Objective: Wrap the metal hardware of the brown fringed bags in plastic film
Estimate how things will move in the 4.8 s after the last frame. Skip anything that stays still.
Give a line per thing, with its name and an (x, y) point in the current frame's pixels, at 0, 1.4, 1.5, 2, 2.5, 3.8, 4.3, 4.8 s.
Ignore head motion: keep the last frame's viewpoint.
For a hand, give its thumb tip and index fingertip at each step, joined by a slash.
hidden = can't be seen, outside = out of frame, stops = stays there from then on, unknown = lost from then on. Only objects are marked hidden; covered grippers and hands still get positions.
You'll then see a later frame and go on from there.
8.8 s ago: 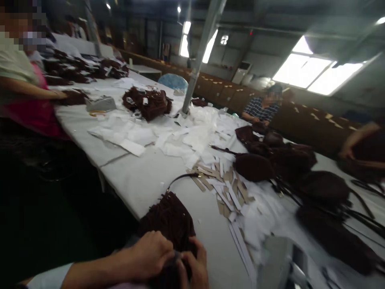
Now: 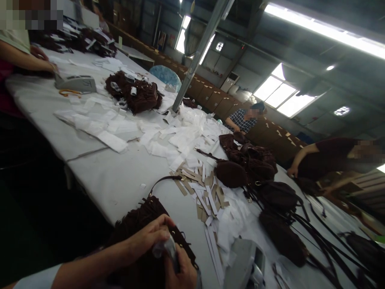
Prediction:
coiled strap in plastic film: (167, 250) (173, 254) (173, 254) (171, 248) (168, 255) (174, 244) (173, 243) (177, 246)
left hand: (172, 230)/(174, 227) (184, 245)/(178, 242) (184, 238)/(178, 239) (183, 243)/(181, 235) (182, 229)/(178, 235) (187, 211)/(183, 220) (180, 210)/(174, 217) (191, 227)/(188, 229)

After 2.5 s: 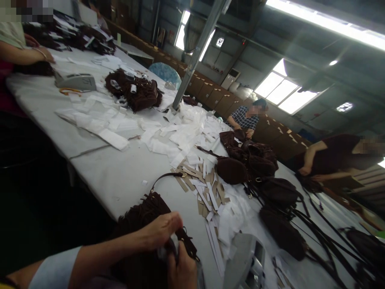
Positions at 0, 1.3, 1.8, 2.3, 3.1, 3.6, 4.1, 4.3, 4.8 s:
coiled strap in plastic film: (170, 247) (176, 237) (175, 236) (179, 238) (164, 240) (159, 231) (169, 239) (176, 237) (180, 239)
left hand: (184, 223)/(180, 229) (188, 204)/(185, 213) (182, 204)/(176, 211) (193, 220)/(190, 222) (179, 208)/(177, 228) (164, 197)/(165, 205) (176, 253)/(183, 233) (189, 228)/(188, 229) (196, 212)/(189, 217)
right hand: (173, 245)/(169, 244) (178, 242)/(181, 227) (177, 232)/(172, 230) (173, 236)/(171, 239) (173, 237)/(173, 238) (169, 238)/(169, 235) (169, 243)/(169, 236) (168, 236)/(170, 234) (173, 237)/(175, 229)

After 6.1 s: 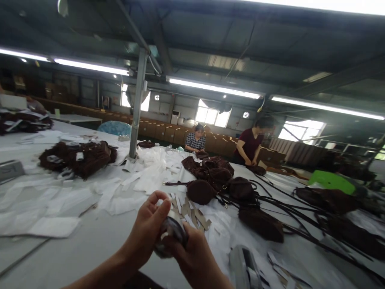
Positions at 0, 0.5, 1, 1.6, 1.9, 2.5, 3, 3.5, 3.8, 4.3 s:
brown fringed bag: (141, 283) (141, 283) (141, 283) (141, 283) (141, 283) outside outside outside outside outside
coiled strap in plastic film: (170, 235) (181, 186) (169, 219) outside outside outside outside outside outside outside
left hand: (170, 201)/(168, 204) (189, 165)/(185, 160) (186, 192)/(180, 190) (162, 253)/(159, 236) outside (127, 264)/(132, 259) (134, 272)/(134, 270) (141, 272)/(139, 271) (141, 281)/(138, 278) outside
right hand: (165, 242)/(167, 241) (174, 197)/(181, 206) (162, 227)/(169, 227) outside outside outside outside outside outside outside

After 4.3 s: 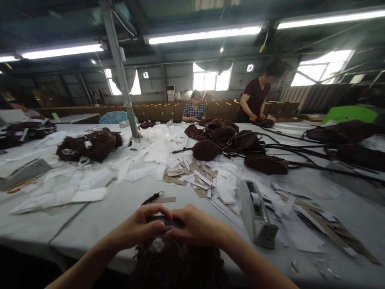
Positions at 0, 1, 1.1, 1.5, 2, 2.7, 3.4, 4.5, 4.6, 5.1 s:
coiled strap in plastic film: (165, 226) (129, 226) (129, 221) (150, 208) (155, 213) (160, 215) (165, 195) (168, 196) (171, 202) (173, 208)
left hand: (166, 224)/(169, 219) (114, 215)/(123, 200) (118, 200)/(122, 193) (138, 187)/(138, 186) (144, 191)/(148, 201) (149, 191)/(153, 195) (174, 198)/(176, 183) (155, 172)/(159, 177) (156, 176)/(162, 181) (168, 183)/(171, 188)
right hand: (165, 236)/(164, 227) (164, 222)/(178, 228) (163, 219)/(171, 228) (152, 214)/(155, 216) (155, 215)/(158, 216) (158, 221)/(166, 218) (163, 200)/(169, 188) (168, 200)/(171, 202) (173, 200)/(177, 207) (170, 220)/(175, 217)

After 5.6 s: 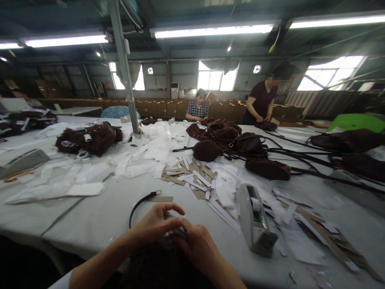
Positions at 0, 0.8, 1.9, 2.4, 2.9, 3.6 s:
coiled strap in plastic film: (174, 225) (180, 241) (175, 240) (177, 242) (182, 229) (168, 222)
left hand: (183, 221)/(182, 215) (182, 233)/(182, 239) (180, 236)/(176, 242) unknown
right hand: (174, 237)/(175, 227) (189, 244)/(189, 240) (184, 238)/(183, 240) (184, 238)/(186, 239) (182, 230)/(188, 215) (168, 212)/(175, 219)

